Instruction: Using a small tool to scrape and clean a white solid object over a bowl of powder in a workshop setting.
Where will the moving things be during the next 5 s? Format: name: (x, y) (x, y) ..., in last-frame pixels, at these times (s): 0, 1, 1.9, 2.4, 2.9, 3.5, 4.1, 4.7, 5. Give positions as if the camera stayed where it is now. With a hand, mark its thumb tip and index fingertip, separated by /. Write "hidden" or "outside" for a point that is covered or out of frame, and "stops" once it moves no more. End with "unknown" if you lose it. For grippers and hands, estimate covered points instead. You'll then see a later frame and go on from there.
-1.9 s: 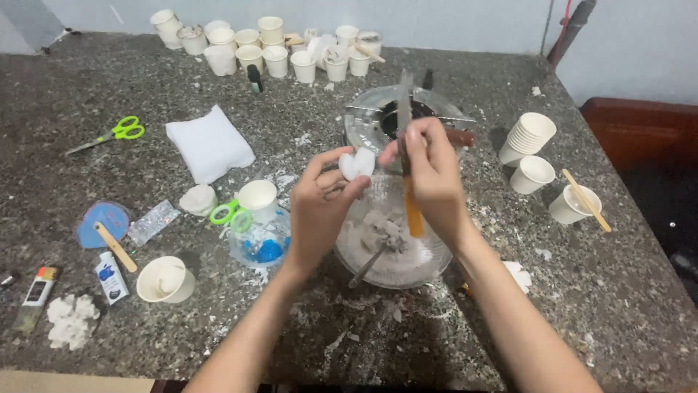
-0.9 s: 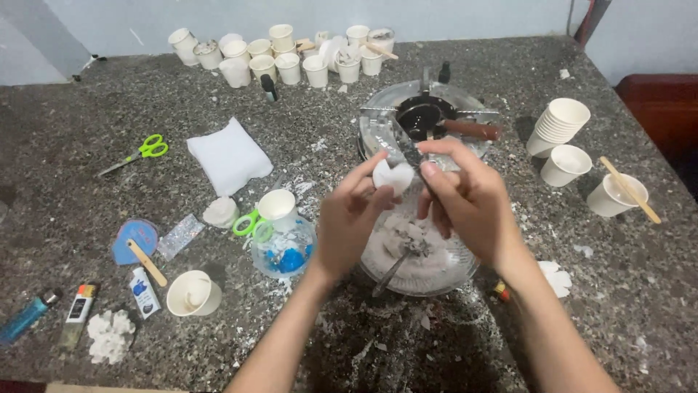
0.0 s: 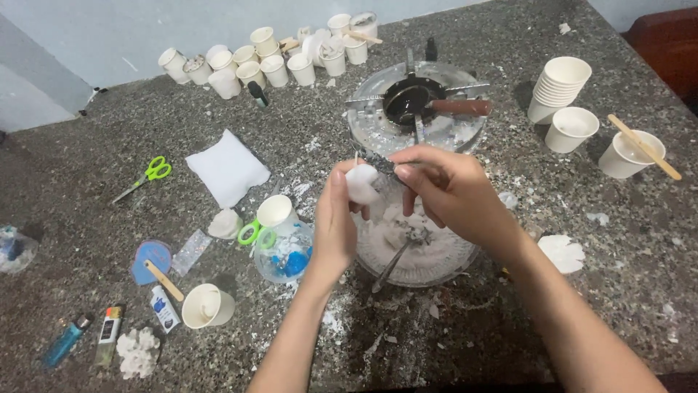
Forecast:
white heart-shaped wax candle: (362, 183) (356, 195) (348, 198) (351, 198) (350, 179) (362, 166) (368, 169) (374, 177) (368, 182)
knife with yellow handle: (429, 203) (425, 205) (419, 205) (416, 207) (421, 198) (434, 198) (439, 183) (440, 197) (428, 209)
left hand: (333, 173)/(373, 167) (325, 175)/(371, 182) (316, 178)/(365, 194) (311, 179)/(370, 175) (315, 175)/(356, 158) (362, 177)/(338, 145) (363, 179)/(354, 153) (348, 179)/(368, 150) (337, 179)/(370, 154)
right hand: (404, 174)/(384, 163) (394, 185)/(374, 171) (386, 195)/(373, 180) (384, 198)/(368, 183) (392, 174)/(375, 155) (404, 172)/(383, 164) (416, 157)/(397, 146) (406, 179)/(390, 163) (393, 196)/(382, 154)

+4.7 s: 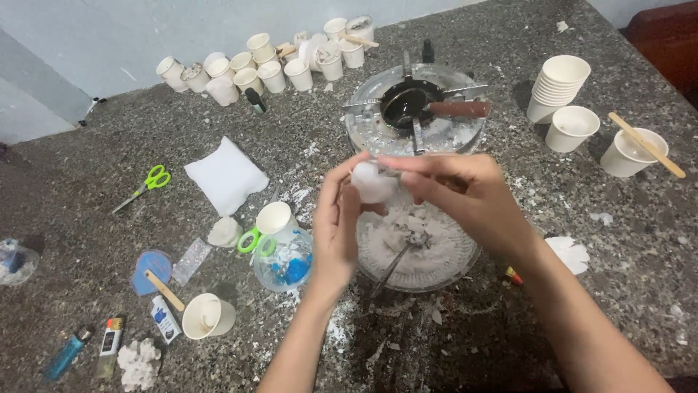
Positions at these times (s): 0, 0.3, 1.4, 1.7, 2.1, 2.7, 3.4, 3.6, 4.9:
white heart-shaped wax candle: (372, 182) (366, 188) (369, 180) (371, 182) (370, 182) (354, 171) (356, 172) (362, 170) (361, 175)
knife with yellow handle: (438, 202) (427, 214) (430, 216) (432, 216) (433, 216) (461, 174) (429, 207) (424, 206) (433, 215)
left hand: (345, 185)/(365, 155) (334, 185)/(367, 159) (364, 191)/(360, 154) (365, 191)/(360, 157) (373, 189)/(368, 163) (344, 177)/(342, 151) (354, 184)/(337, 148) (377, 197)/(345, 147) (373, 200)/(348, 145)
right hand: (403, 184)/(387, 169) (390, 202)/(379, 159) (393, 208)/(378, 168) (396, 210)/(380, 172) (392, 203)/(378, 168) (431, 166)/(409, 142) (399, 186)/(374, 158) (404, 183)/(379, 159) (396, 198)/(381, 182)

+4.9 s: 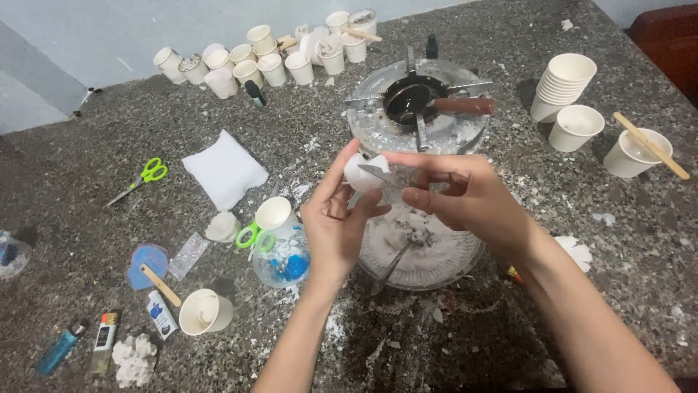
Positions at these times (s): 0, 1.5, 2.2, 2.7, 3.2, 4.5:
left hand: (376, 198)/(352, 142) (384, 195)/(351, 140) (386, 192)/(348, 139) (384, 195)/(357, 145) (391, 197)/(359, 146) (379, 199)/(359, 166)
right hand: (402, 196)/(385, 180) (415, 199)/(397, 169) (409, 200)/(388, 157) (415, 202)/(394, 162) (422, 195)/(400, 170) (419, 201)/(395, 171)

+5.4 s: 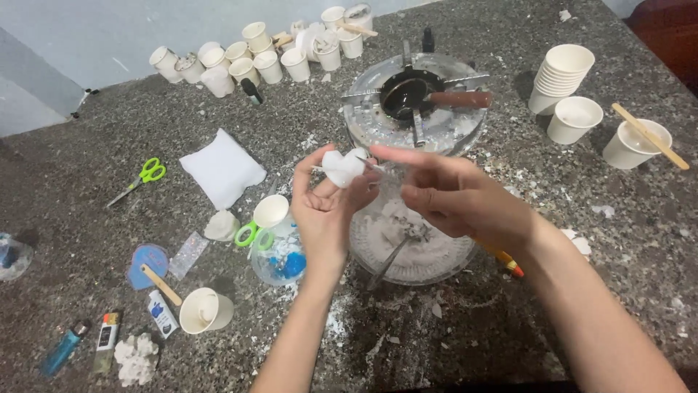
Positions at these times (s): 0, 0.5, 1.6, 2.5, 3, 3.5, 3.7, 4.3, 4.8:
white heart-shaped wax candle: (344, 167) (367, 172) (362, 167) (377, 174) (374, 175) (377, 179) (378, 179) (364, 167) (352, 160)
left hand: (366, 177)/(334, 148) (380, 186)/(364, 163) (376, 185)/(350, 155) (384, 197)/(371, 160) (379, 194)/(368, 159) (377, 198)/(369, 163) (376, 198)/(369, 162) (368, 185)/(357, 151) (347, 168)/(344, 142)
right hand: (403, 195)/(373, 149) (408, 184)/(379, 157) (403, 182)/(375, 155) (415, 181)/(383, 153) (418, 192)/(386, 151) (417, 191)/(385, 156) (417, 190)/(387, 160) (410, 179)/(376, 163) (419, 170)/(392, 188)

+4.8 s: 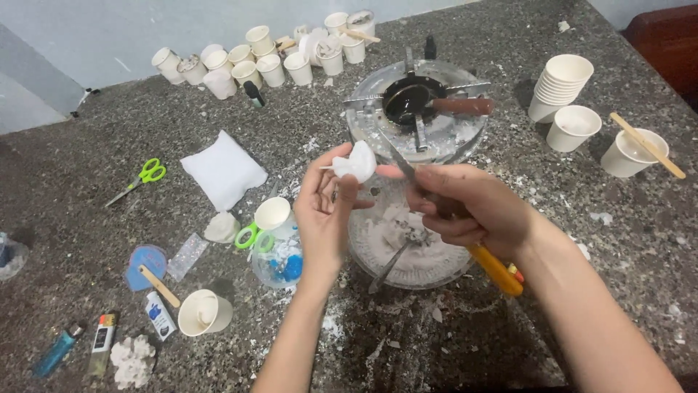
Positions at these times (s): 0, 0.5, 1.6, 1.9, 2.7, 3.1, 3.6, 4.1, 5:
white heart-shaped wax candle: (356, 163) (368, 167) (368, 174) (370, 174) (370, 173) (374, 174) (378, 177) (381, 179) (346, 160)
knife with yellow handle: (447, 211) (443, 214) (434, 217) (435, 217) (438, 217) (440, 218) (440, 219) (441, 214) (446, 215)
left hand: (351, 171)/(347, 145) (373, 182)/(354, 152) (377, 194)/(352, 154) (378, 194)/(356, 155) (383, 192)/(356, 150) (377, 195)/(365, 154) (376, 200)/(363, 159) (382, 203)/(370, 163) (349, 175)/(337, 140)
right hand: (421, 174)/(394, 192) (412, 173)/(381, 169) (405, 198)/(377, 157) (408, 196)/(379, 160) (414, 182)/(385, 161) (413, 197)/(379, 156) (414, 200)/(384, 158) (415, 190)/(387, 162) (414, 175)/(383, 167)

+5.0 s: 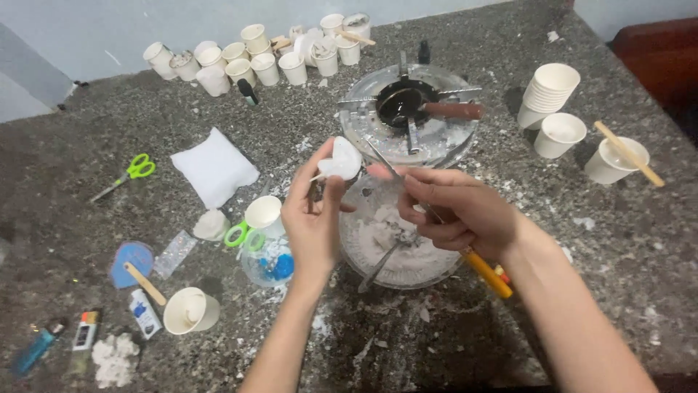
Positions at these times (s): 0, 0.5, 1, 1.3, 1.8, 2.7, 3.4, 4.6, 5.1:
white heart-shaped wax candle: (340, 160) (351, 165) (352, 172) (351, 171) (351, 170) (373, 178) (377, 170) (372, 175) (363, 181)
knife with yellow handle: (436, 217) (417, 225) (417, 229) (416, 230) (420, 224) (423, 213) (424, 212) (419, 216) (427, 206)
left hand: (342, 175)/(332, 140) (357, 182)/(342, 145) (359, 189)/(341, 154) (357, 188)/(339, 152) (355, 188)/(339, 152) (356, 180)/(357, 171) (375, 194)/(364, 173) (362, 189)/(362, 167) (360, 194)/(354, 156)
right hand: (407, 177)/(376, 169) (390, 185)/(370, 155) (388, 195)/(367, 155) (387, 194)/(368, 155) (393, 192)/(370, 158) (395, 180)/(390, 200) (393, 168)/(417, 195) (399, 174)/(396, 214) (403, 182)/(395, 187)

